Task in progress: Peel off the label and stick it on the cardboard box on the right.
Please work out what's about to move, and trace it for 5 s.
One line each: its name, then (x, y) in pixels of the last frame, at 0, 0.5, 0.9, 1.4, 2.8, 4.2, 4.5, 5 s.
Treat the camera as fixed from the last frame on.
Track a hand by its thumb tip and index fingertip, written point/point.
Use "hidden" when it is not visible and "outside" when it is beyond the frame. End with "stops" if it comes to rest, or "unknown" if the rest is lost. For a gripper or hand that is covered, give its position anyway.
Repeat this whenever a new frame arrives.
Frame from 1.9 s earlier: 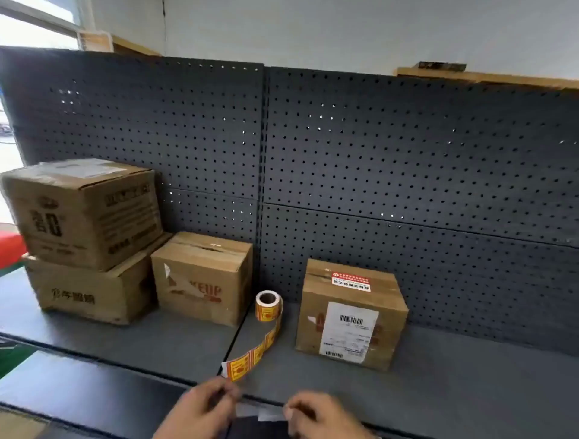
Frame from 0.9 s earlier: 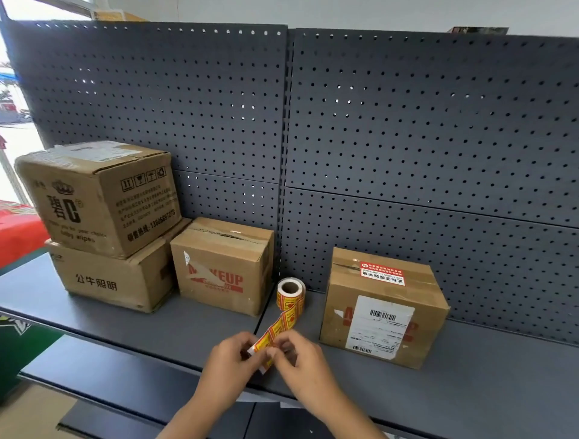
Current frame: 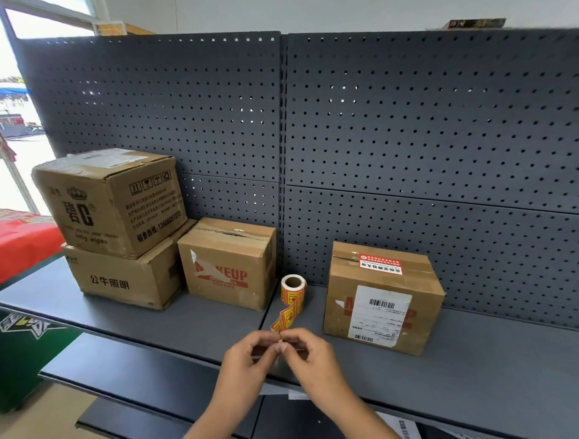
yellow and red fragile sticker: (280, 338) (281, 336) (281, 336) (282, 336) (293, 342) (321, 320) (325, 324) (354, 325)
left hand: (279, 346)/(282, 340) (278, 339)/(283, 336) (279, 340)/(282, 336) (280, 337)/(280, 330) (278, 341)/(279, 351) (314, 323)/(319, 323) (310, 324)/(317, 321) (339, 325)/(344, 322)
right hand: (282, 343)/(275, 337) (283, 337)/(279, 339) (285, 336)/(280, 340) (285, 334)/(280, 338) (301, 339)/(296, 342) (320, 337)/(318, 333) (341, 329)/(342, 327) (365, 326)/(367, 325)

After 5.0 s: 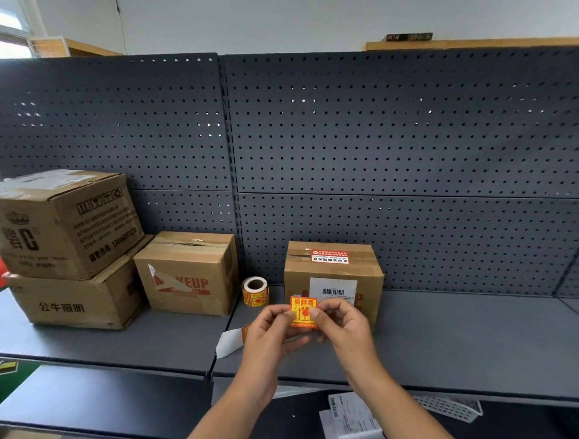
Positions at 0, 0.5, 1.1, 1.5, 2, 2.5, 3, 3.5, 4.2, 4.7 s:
MAKEUP cardboard box with white shipping label: (334, 283) (334, 283) (336, 285) (339, 285) (336, 311) stops
yellow and red fragile sticker: (303, 311) (362, 292) (368, 306) (388, 281) (390, 281) (383, 287) (377, 298) (374, 302) stops
left hand: (291, 314)/(296, 311) (288, 306)/(287, 294) (310, 308)/(294, 282) (304, 285)/(285, 265) (303, 290)/(286, 284) (361, 278)/(361, 276) (367, 289)/(359, 278) (367, 295)/(368, 287) (367, 299)/(370, 290) (363, 295)/(363, 284)
right hand: (313, 312)/(315, 311) (371, 294)/(371, 294) (373, 306)/(377, 309) (396, 284)/(394, 282) (393, 282)/(392, 280) (388, 286)/(393, 285) (379, 295)/(394, 282) (374, 301)/(392, 298) (375, 304)/(387, 303) (378, 304)/(386, 303)

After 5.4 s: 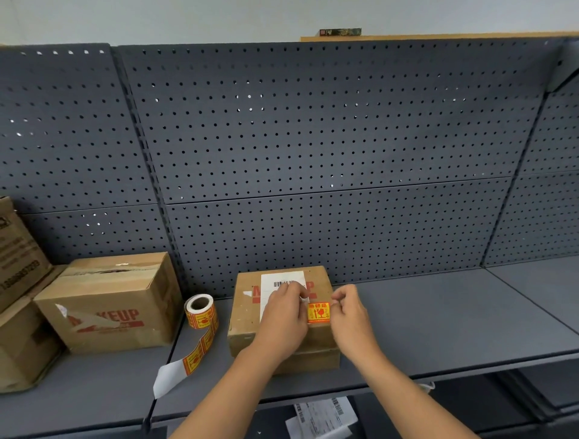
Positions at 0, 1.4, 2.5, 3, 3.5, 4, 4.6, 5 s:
MAKEUP cardboard box with white shipping label: (284, 319) (284, 319) (284, 319) (284, 319) (285, 320) (309, 305) (299, 306) (303, 303)
left hand: (305, 298)/(307, 290) (307, 313)/(315, 296) (284, 308)/(256, 289) (281, 312)/(255, 287) (263, 309)/(237, 288) (275, 333)/(284, 331) (261, 284)/(267, 268) (277, 269)/(282, 265)
right hand: (334, 298)/(332, 297) (327, 295)/(320, 294) (308, 298)/(311, 303) (319, 301)/(311, 298) (319, 307)/(315, 307) (272, 278)/(286, 256) (328, 256)/(333, 245) (308, 296)/(314, 272)

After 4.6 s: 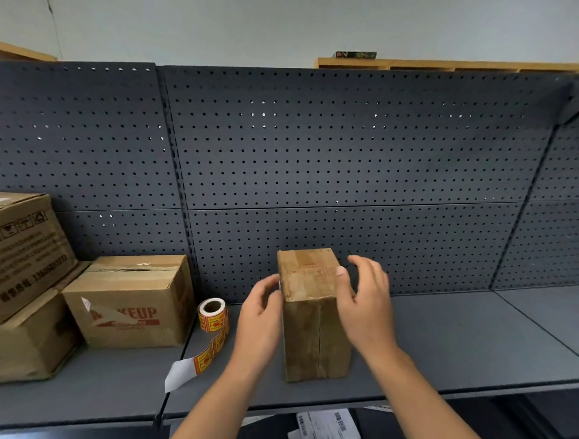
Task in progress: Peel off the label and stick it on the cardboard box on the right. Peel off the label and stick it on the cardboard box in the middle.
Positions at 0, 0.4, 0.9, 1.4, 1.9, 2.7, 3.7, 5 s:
yellow and red fragile sticker: (203, 360) (203, 360) (203, 360) (206, 361) (210, 363) (217, 347) stops
left hand: (277, 290)/(284, 276) (293, 277)/(297, 274) (257, 334)/(268, 329) (215, 351)/(223, 327) (201, 360)/(205, 358) (216, 353)/(221, 351) (220, 355)/(218, 345) (213, 353)/(206, 322)
right hand: (344, 267)/(348, 257) (322, 305)/(328, 282) (272, 333)/(287, 303) (269, 342)/(282, 308) (262, 315)/(264, 305) (215, 350)/(211, 348) (217, 347)/(215, 351) (223, 338)/(218, 343)

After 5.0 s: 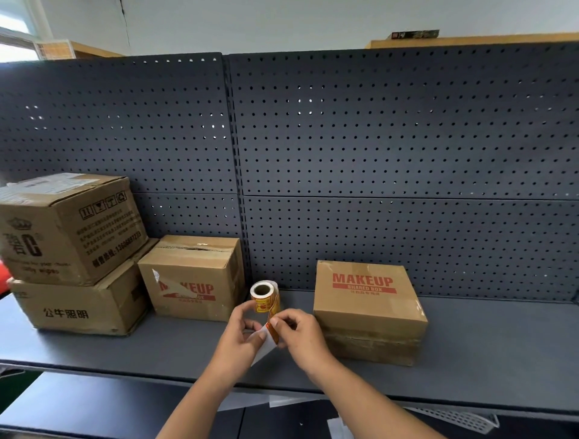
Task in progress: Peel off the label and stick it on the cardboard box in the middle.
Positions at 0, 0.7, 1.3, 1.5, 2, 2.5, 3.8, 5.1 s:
yellow and red fragile sticker: (272, 329) (270, 326) (269, 326) (267, 327) (266, 327) (269, 326) (301, 279) (388, 279)
left hand: (264, 332)/(259, 303) (270, 332)/(261, 310) (266, 332)/(259, 313) (265, 334)/(259, 315) (260, 333)/(258, 316) (255, 333)/(255, 322) (296, 278)/(299, 282) (379, 278)/(373, 272)
right hand: (274, 319)/(270, 323) (269, 327)/(264, 327) (270, 328)/(265, 329) (271, 326)/(266, 328) (265, 328)/(262, 328) (276, 324)/(272, 326) (304, 292)/(302, 290) (396, 282)/(406, 280)

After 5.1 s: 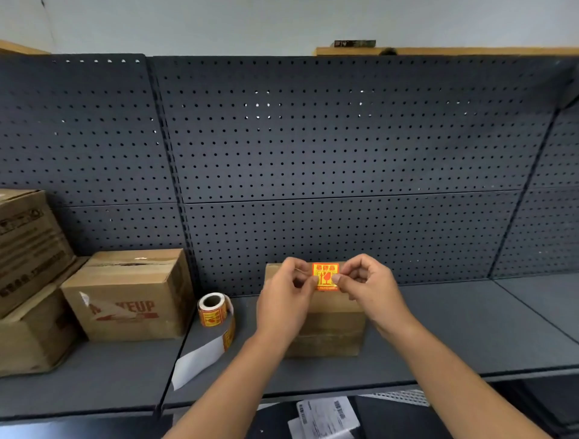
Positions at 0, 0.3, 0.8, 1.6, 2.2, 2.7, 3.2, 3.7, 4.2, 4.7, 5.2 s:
yellow and red fragile sticker: (326, 276) (344, 285) (346, 294) (347, 295) (343, 298) stops
left hand: (317, 276)/(311, 272) (334, 284)/(334, 282) (339, 291)/(343, 283) (342, 295)/(344, 284) (335, 292)/(337, 273) (336, 290)/(336, 273) (335, 290)/(339, 280) (334, 285)/(336, 274) (336, 283)/(331, 274) (339, 287)/(335, 270) (336, 295)/(339, 271)
right hand: (333, 278)/(341, 276) (351, 284)/(358, 283) (351, 294)/(357, 291) (350, 296)/(355, 292) (344, 291)/(354, 291) (343, 296)/(357, 285) (353, 290)/(357, 301) (350, 283)/(352, 299) (351, 285)/(351, 302) (349, 286)/(353, 303) (351, 291)/(344, 304)

